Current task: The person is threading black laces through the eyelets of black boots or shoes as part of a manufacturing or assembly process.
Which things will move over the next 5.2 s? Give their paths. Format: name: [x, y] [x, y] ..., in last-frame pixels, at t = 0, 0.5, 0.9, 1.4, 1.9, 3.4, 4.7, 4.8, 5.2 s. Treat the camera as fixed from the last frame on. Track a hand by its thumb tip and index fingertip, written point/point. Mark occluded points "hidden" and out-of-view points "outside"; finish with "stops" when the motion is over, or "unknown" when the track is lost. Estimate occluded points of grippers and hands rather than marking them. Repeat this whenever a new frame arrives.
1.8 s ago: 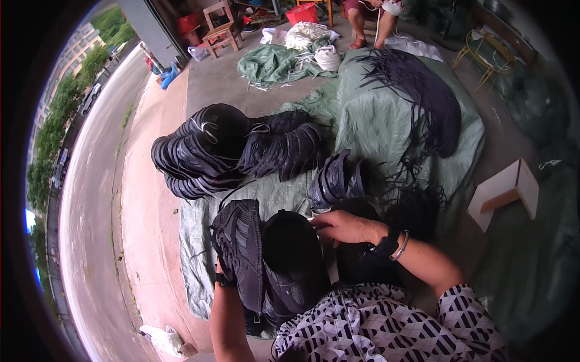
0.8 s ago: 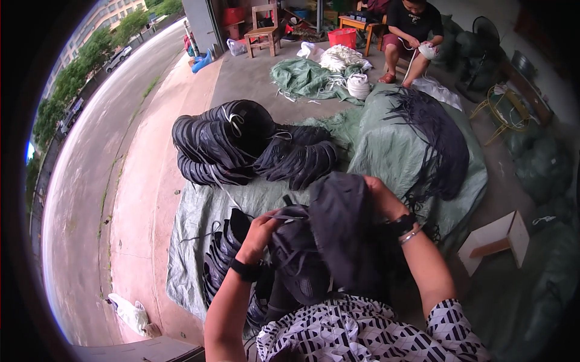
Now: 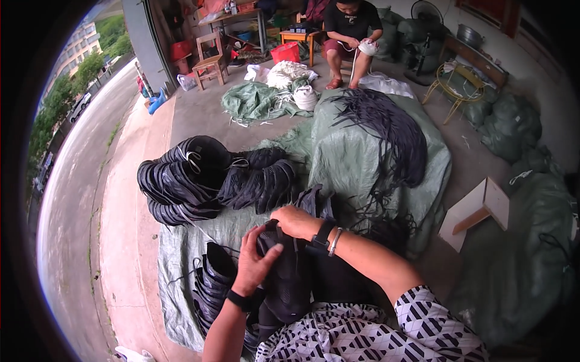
black mesh shoe upper: [287, 270] [287, 273] [290, 273] [289, 265] [289, 264] [282, 259] [286, 267] stops
left hand: [273, 246]/[255, 225] [282, 257]/[271, 238] [275, 256]/[269, 231] [276, 280]/[269, 250] [284, 280]/[275, 258] [307, 296]/[304, 296] [282, 279]/[267, 253] [277, 275]/[264, 252] [281, 268]/[264, 254]
right hand: [277, 224]/[277, 221] [300, 245]/[294, 237] [300, 247]/[292, 237] outside [336, 309]/[333, 303] [298, 292]/[291, 287] [296, 241]/[295, 245] [304, 256]/[306, 257] [300, 270]/[305, 267]

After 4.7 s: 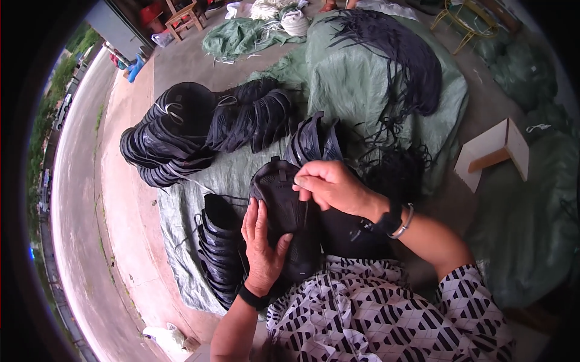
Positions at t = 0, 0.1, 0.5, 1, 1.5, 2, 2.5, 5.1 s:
black mesh shoe upper: [288, 217] [289, 215] [291, 214] [289, 212] [289, 214] [290, 212] [291, 212] [275, 218]
black shoelace: [304, 210] [307, 209] [305, 218] [306, 224] [305, 223] [302, 226] [308, 228] [310, 224]
left hand: [285, 231]/[263, 202] [279, 226]/[261, 201] [284, 217]/[260, 203] [290, 232]/[277, 222] [291, 237]/[276, 222] [291, 240]/[276, 223] [293, 242]/[281, 224] [126, 230]/[130, 229]
right hand: [297, 183]/[296, 188] [309, 201]/[312, 202] [306, 218]/[312, 214] [309, 223]/[313, 219] [305, 225]/[308, 220] [304, 227]/[308, 223] [308, 228]/[314, 225] [551, 181]/[549, 174]

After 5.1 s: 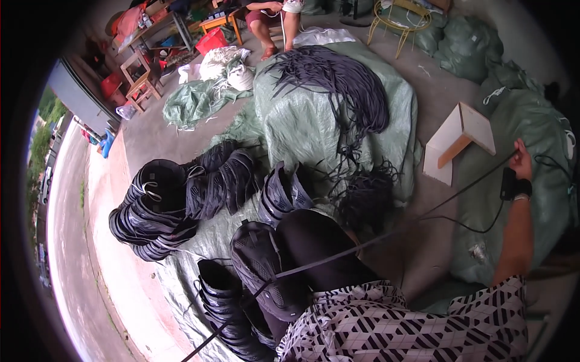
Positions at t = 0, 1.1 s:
black mesh shoe upper: [267, 270] [267, 250]
left hand: [135, 305]/[139, 304] [280, 269]/[277, 266]
right hand: [520, 140]/[517, 134] [297, 274]/[296, 273]

